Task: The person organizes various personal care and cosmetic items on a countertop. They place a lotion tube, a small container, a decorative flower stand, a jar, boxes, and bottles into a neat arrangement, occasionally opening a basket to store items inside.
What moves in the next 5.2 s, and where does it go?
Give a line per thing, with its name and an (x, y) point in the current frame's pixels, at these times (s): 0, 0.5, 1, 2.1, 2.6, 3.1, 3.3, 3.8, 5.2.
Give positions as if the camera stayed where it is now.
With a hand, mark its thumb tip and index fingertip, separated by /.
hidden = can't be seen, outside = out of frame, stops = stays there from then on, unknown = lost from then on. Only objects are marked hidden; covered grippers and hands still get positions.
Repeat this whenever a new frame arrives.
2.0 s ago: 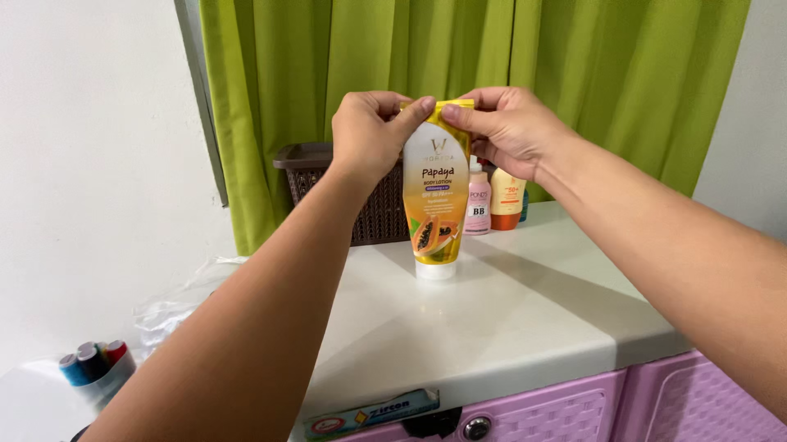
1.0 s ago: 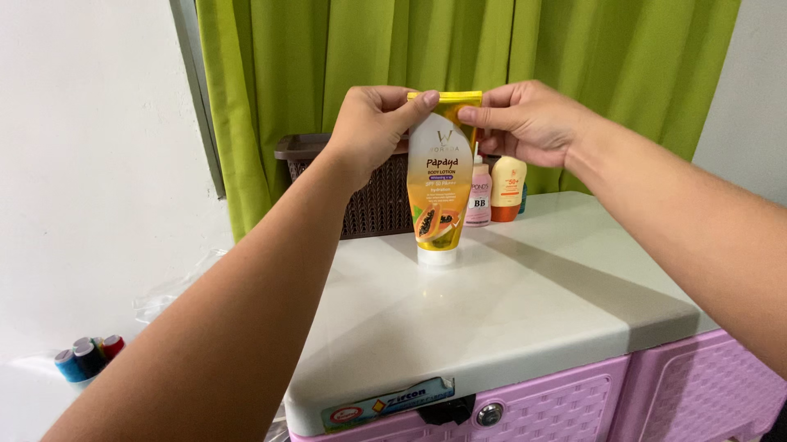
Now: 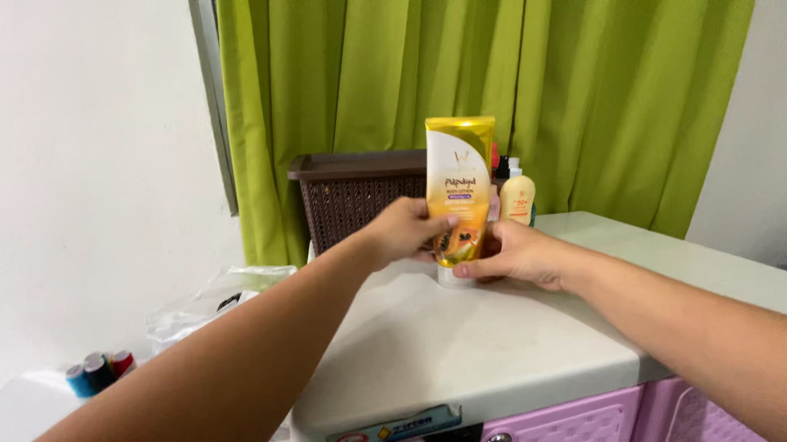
yellow papaya lotion tube: (459, 199) (592, 191) (570, 178) (549, 149) stops
clear container with blue lid: hidden hidden hidden hidden hidden (149, 397) (149, 397) (149, 397) (191, 330)
small white tub with blue label: hidden hidden hidden hidden hidden (180, 366) (180, 366) (180, 366) (117, 386)
left hand: (455, 219)/(456, 227) (569, 244)/(564, 239) (569, 255)/(559, 256) (587, 269)/(553, 271) (500, 206)/(492, 210) (137, 267)/(150, 256) (108, 320)/(110, 303) (118, 354)/(122, 323) (159, 400)/(162, 362)
right hand: (457, 269)/(452, 248) (568, 255)/(568, 242) (550, 233)/(561, 217) (555, 228)/(560, 209) (514, 234)/(501, 249) (139, 281)/(143, 278) (97, 313)/(100, 308) (189, 354)/(189, 355) (198, 297)/(200, 296)

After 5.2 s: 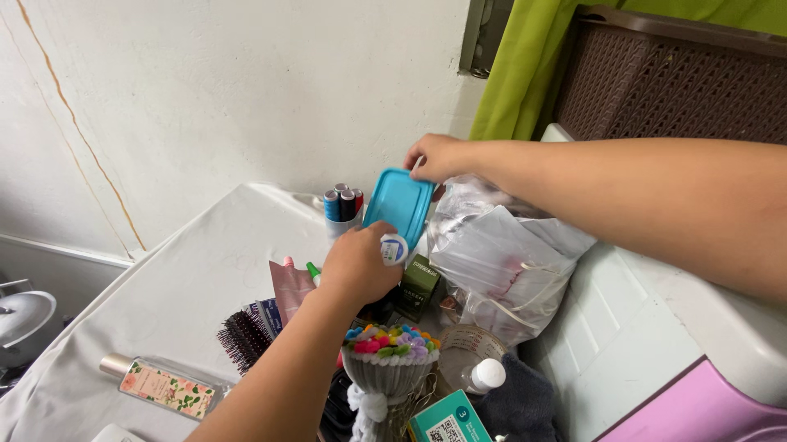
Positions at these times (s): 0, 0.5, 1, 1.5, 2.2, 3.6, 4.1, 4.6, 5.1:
clear container with blue lid: (398, 209) (421, 145) (580, 103) outside outside (704, 56) (731, 61) outside (779, 58)
small white tub with blue label: (391, 249) (390, 284) (390, 284) (390, 284) hidden hidden hidden hidden hidden
brown basket lid: (689, 31) (689, 31) (689, 31) (689, 31) (759, 51) (737, 2) outside (786, 37) (753, 50)
left hand: (393, 269)/(390, 234) (390, 242)/(373, 204) (612, 118)/(526, 66) outside/(758, 160) outside outside outside outside outside/(697, 46)
right hand: (413, 178)/(407, 176) (463, 120)/(463, 128) (632, 68)/(622, 91) outside outside (685, 60)/(727, 64) (745, 64)/(699, 57) outside outside/(762, 61)

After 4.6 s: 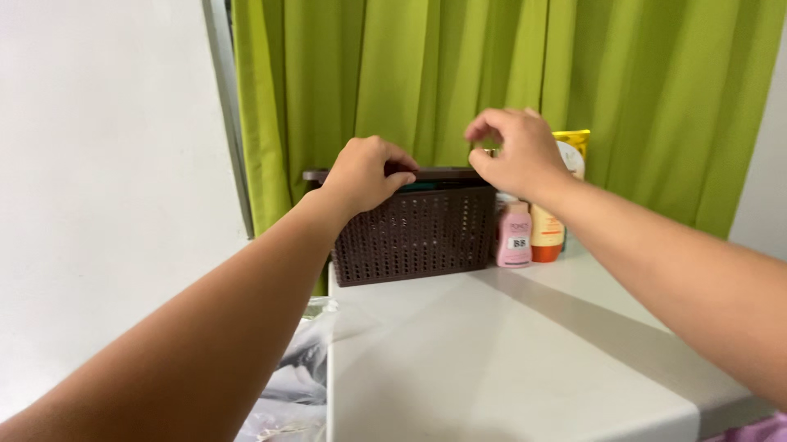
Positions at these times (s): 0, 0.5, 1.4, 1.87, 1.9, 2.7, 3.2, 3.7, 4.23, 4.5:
clear container with blue lid: (424, 187) (415, 187) (400, 189) (459, 187) (460, 197) (488, 297) (488, 297) (584, 286) (629, 246) (625, 237)
brown basket lid: (412, 174) (419, 179) (412, 135) (418, 161) (416, 169) (422, 187) (431, 184) (417, 188) stops
left hand: (409, 178)/(411, 167) (416, 182)/(385, 183) (408, 137)/(396, 131) (410, 175)/(400, 165) (412, 182)/(402, 172) (457, 195)/(417, 190) (462, 183)/(417, 189) (573, 217)/(570, 222) (631, 266)/(612, 255) (627, 260)/(610, 242)
right hand: (477, 151)/(472, 138) (451, 172)/(436, 181) (421, 186)/(415, 179) (499, 174)/(492, 164) (506, 182)/(498, 172) (496, 208)/(490, 191) (499, 215)/(497, 172) (610, 289)/(570, 266) (648, 241)/(619, 236) (652, 234)/(631, 227)

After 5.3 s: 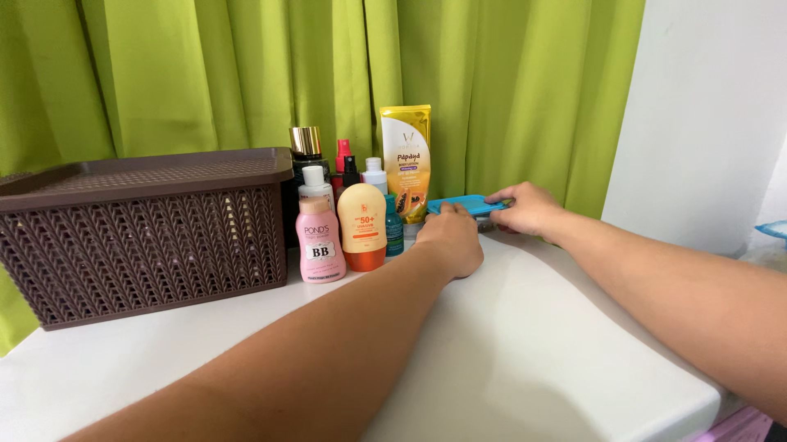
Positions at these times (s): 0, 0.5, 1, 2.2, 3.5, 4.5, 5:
clear container with blue lid: (470, 212) (488, 246) (359, 287) hidden hidden hidden hidden
left hand: (468, 247)/(451, 210) (463, 269)/(456, 236) (335, 299)/(333, 279) outside unknown
right hand: (494, 219)/(489, 203) (526, 255)/(526, 240) (433, 277)/(438, 262) outside outside outside unknown

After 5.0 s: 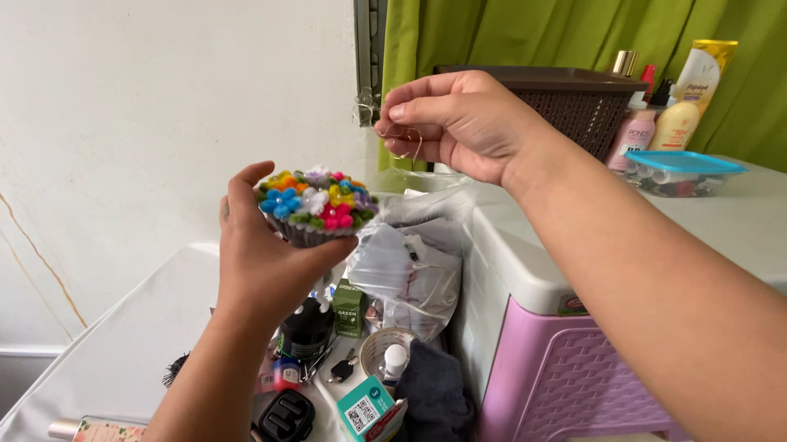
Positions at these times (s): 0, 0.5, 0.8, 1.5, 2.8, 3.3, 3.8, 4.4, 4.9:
colorful flower bouquet ornament: (316, 225) (306, 291) (328, 276) (524, 117) (613, 146) (614, 146) (626, 141) (631, 139) (618, 142)
wire string lights with white battery box: (393, 139) (329, 139) (330, 135) (529, 69) (632, 107) (630, 102) (640, 93) (645, 94) (647, 98)
left hand: (350, 241)/(265, 170) (337, 316)/(266, 235) (355, 303)/(259, 211) (553, 144)/(500, 71) (630, 173)/(585, 109) (608, 192)/(589, 112) (634, 170)/(591, 96) (633, 170)/(613, 78) (623, 173)/(590, 111)
right hand: (398, 107)/(390, 103) (336, 113)/(330, 105) (334, 108)/(332, 100) (552, 39)/(514, 72) (635, 103)/(605, 105) (641, 106)/(614, 98) (668, 93)/(635, 90) (660, 101)/(633, 85) (638, 117)/(625, 107)

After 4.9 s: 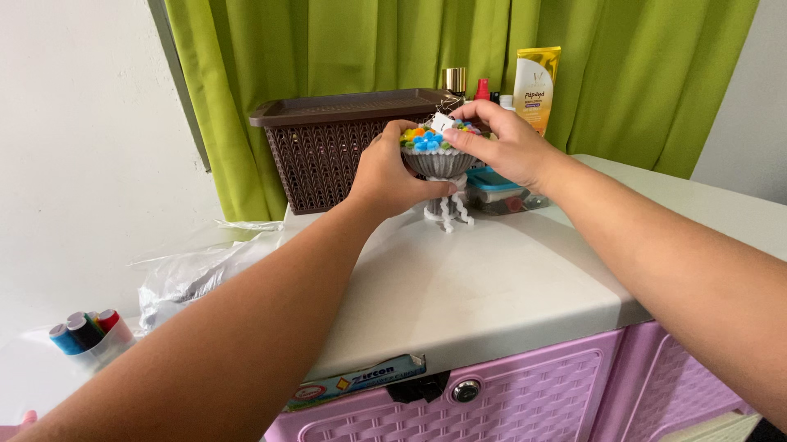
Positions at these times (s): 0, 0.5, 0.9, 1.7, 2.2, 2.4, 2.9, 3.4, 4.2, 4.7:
colorful flower bouquet ornament: (440, 162) (444, 162) (444, 166) (389, 157) (416, 164) (434, 165) (448, 162) (448, 159) (424, 169) (424, 169)
wire string lights with white battery box: (445, 114) (441, 115) (442, 122) (481, 130) (462, 137) (473, 144) hidden hidden (405, 186) (405, 186)
round black jar: hidden hidden hidden hidden hidden hidden hidden hidden (104, 422) (77, 391)
left hand: (451, 195)/(413, 129) (447, 193)/(406, 104) (451, 192)/(402, 103) (387, 180)/(372, 120) (418, 191)/(394, 132) (445, 187)/(398, 128) (462, 204)/(416, 124) (442, 202)/(391, 104) (126, 441)/(89, 354) (68, 389)/(74, 337)
right hand: (450, 133)/(450, 120) (467, 87)/(464, 82) (435, 123)/(431, 117) (484, 120)/(479, 119) (449, 174)/(439, 154) (464, 155)/(458, 141) (482, 117)/(465, 122) (466, 87)/(468, 75) (94, 374)/(96, 364) (70, 393)/(40, 358)

